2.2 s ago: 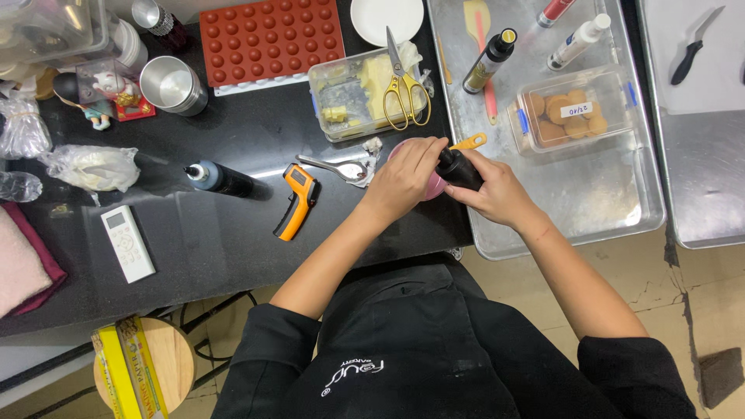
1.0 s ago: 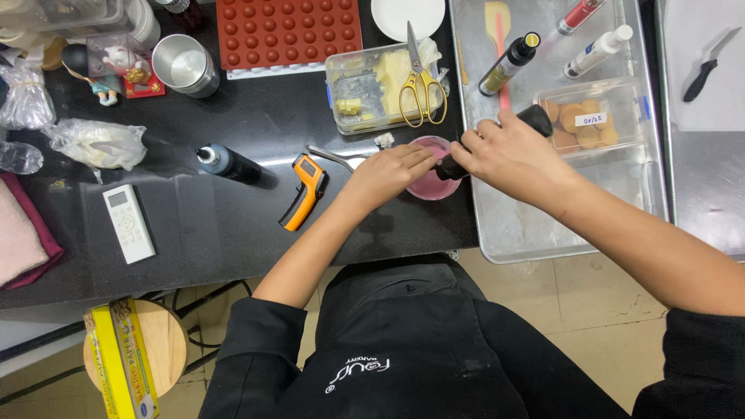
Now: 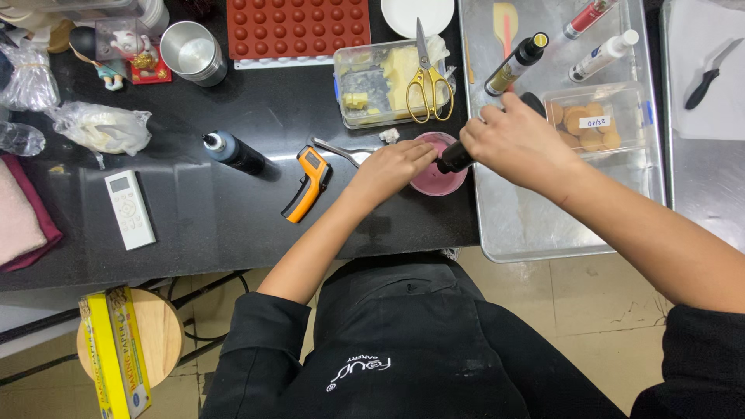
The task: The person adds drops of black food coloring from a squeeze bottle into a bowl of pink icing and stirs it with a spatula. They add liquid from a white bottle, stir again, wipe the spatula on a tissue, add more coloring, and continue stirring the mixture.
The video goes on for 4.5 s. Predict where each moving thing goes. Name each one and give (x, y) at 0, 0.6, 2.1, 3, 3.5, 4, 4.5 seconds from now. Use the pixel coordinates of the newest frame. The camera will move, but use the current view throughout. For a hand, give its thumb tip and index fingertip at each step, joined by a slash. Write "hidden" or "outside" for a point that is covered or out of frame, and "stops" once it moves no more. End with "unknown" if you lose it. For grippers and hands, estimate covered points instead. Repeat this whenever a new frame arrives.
black squeeze bottle with pink label: (491, 133) (472, 166) (525, 14) stops
yellow-handled spatula: (478, 146) (478, 146) (457, 154) (452, 159) (460, 166) (468, 159) (469, 151)
left hand: (417, 166)/(433, 151) (426, 172)/(430, 147) (435, 199)/(408, 148) (436, 196)/(409, 144) (438, 196)/(414, 143) (439, 195)/(413, 142) (437, 195)/(419, 144)
right hand: (485, 143)/(483, 138) (468, 187)/(486, 153) (450, 167)/(447, 160) (450, 167)/(448, 161) (458, 166)/(455, 158) (458, 160)/(457, 156) (453, 160)/(453, 156)

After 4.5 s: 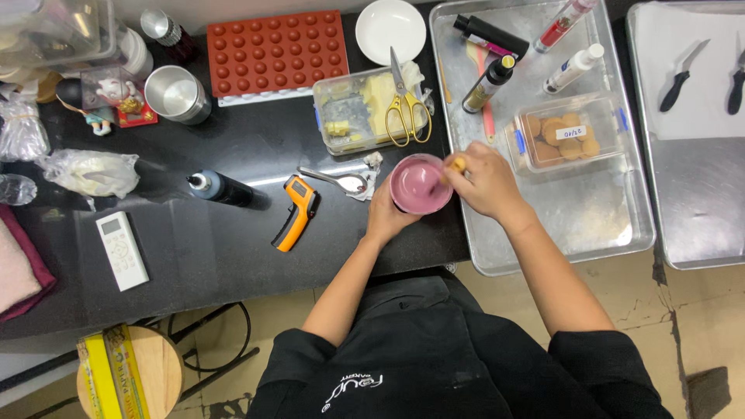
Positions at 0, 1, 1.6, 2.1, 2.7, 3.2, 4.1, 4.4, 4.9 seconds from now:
yellow-handled spatula: (451, 170) (433, 182) (452, 172) (445, 179) (459, 176) (453, 172) (513, 169) (515, 167) (473, 177)
right hand: (438, 178)/(437, 174) (433, 188)/(430, 180) (446, 180)/(443, 175) (447, 185)/(446, 176) (450, 181)/(446, 177) (449, 183)/(444, 177) (553, 159)/(544, 154) (559, 156)/(549, 152) (495, 161)/(488, 158)

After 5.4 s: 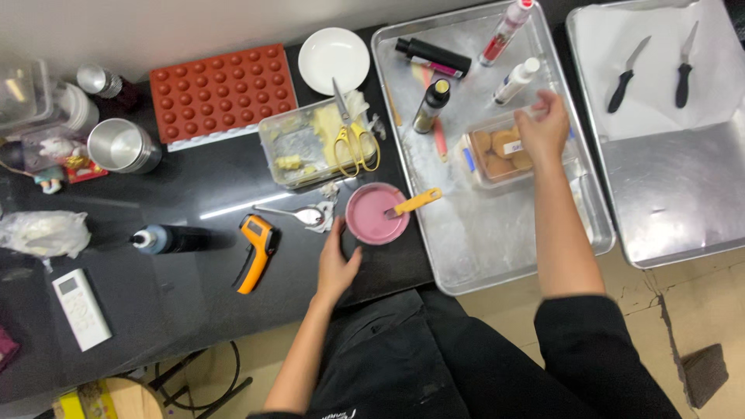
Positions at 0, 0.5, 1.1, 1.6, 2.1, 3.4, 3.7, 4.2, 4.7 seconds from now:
white squeeze bottle: (516, 81) (502, 65) (421, 175) (422, 179) (418, 182) (416, 187) (416, 188) (416, 188) (410, 183)
left hand: (359, 248)/(336, 214) (322, 222)/(315, 203) (399, 170)/(405, 147) (376, 184)/(386, 164) (372, 187)/(383, 168) (371, 191)/(384, 173) (374, 192)/(384, 175) (372, 190)/(382, 171) (378, 187)/(384, 171)
right hand: (510, 99)/(532, 77) (482, 61)/(500, 40) (408, 200)/(409, 166) (419, 193)/(430, 173) (426, 181)/(430, 173) (421, 189)/(428, 176) (422, 188)/(428, 176) (413, 202)/(428, 178) (402, 199)/(417, 169)

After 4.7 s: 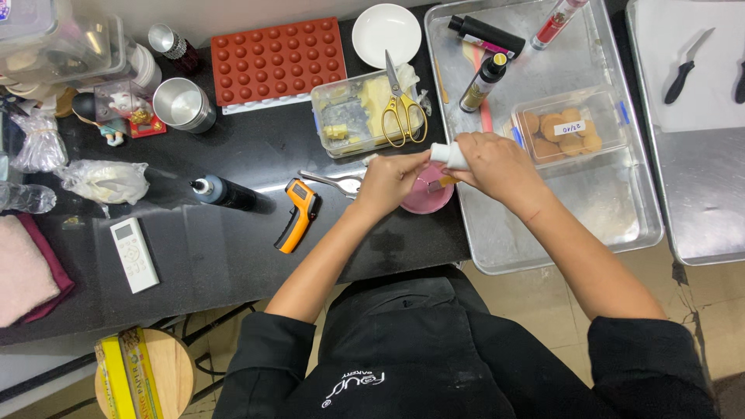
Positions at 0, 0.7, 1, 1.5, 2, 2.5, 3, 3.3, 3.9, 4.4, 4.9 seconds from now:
white squeeze bottle: (458, 155) (514, 123) (489, 153) (493, 147) stops
left hand: (419, 162)/(427, 146) (395, 159)/(391, 150) (389, 212)/(379, 192) (433, 213)/(407, 161) stops
right hand: (443, 176)/(462, 146) (490, 119)/(513, 108) (477, 169)/(505, 147) (449, 177)/(445, 171) (443, 179)/(442, 175) (440, 185)/(438, 179) (442, 184)/(438, 183) (440, 180)/(436, 177) (440, 179)/(440, 176) (438, 184)/(433, 180) (438, 184)/(434, 183)

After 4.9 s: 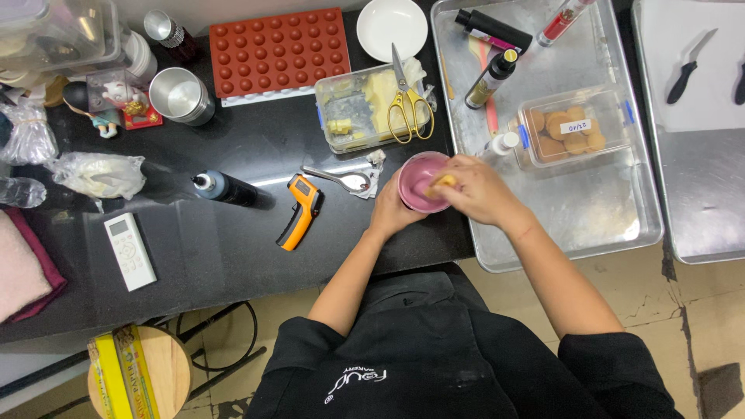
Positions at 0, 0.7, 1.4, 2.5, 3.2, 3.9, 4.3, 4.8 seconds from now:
red coloring bottle with white cap: (562, 21) (562, 21) (562, 21) (562, 21) (562, 21) (562, 21) (574, 10) (592, 78)
yellow-handled spatula: (439, 184) (452, 181) (510, 155) (448, 188) (454, 182) (474, 179) stops
left hand: (434, 211)/(413, 159) (434, 212)/(414, 159) (433, 212)/(406, 160) (447, 216)/(417, 167) (445, 219)/(416, 168) (407, 230)/(391, 198) (368, 258)/(362, 257) (443, 159)/(447, 137)
right hand: (443, 181)/(438, 180) (446, 177)/(442, 176) (543, 145)/(534, 147) (456, 200)/(449, 194) (465, 196)/(461, 189) (611, 70)/(620, 53) (541, 15)/outside (542, 120)/(571, 91)

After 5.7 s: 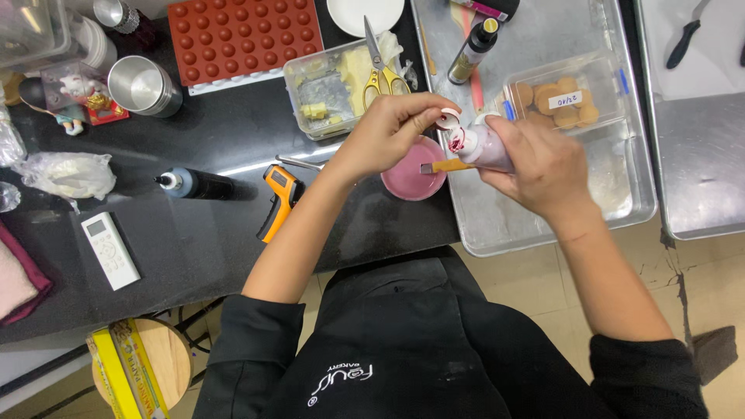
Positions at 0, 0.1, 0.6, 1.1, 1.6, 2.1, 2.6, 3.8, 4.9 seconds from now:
red coloring bottle with white cap: (491, 148) (494, 143) (496, 141) (497, 113) (570, 17) (551, 37) stops
metal spoon: (300, 163) (300, 163) (300, 163) (300, 163) (300, 163) (300, 163) (324, 169) (332, 213) (397, 153)
stained white tissue: (347, 172) (347, 172) (347, 172) (347, 172) (347, 172) (347, 172) (347, 172) (362, 214) (491, 213)
left hand: (439, 117)/(455, 108) (433, 122)/(454, 107) (435, 122)/(451, 105) (443, 141)/(474, 91) (361, 184)/(357, 163) (301, 169)/(299, 158) (310, 169)/(305, 168) (311, 213)/(311, 219) (380, 155)/(380, 153)
right hand: (484, 169)/(492, 120) (498, 166)/(498, 119) (500, 162)/(498, 119) (475, 125)/(499, 93) (548, 14)/outside (577, 95)/(597, 61) (457, 174)/(459, 156) (373, 227)/(367, 198) (504, 216)/(506, 205)

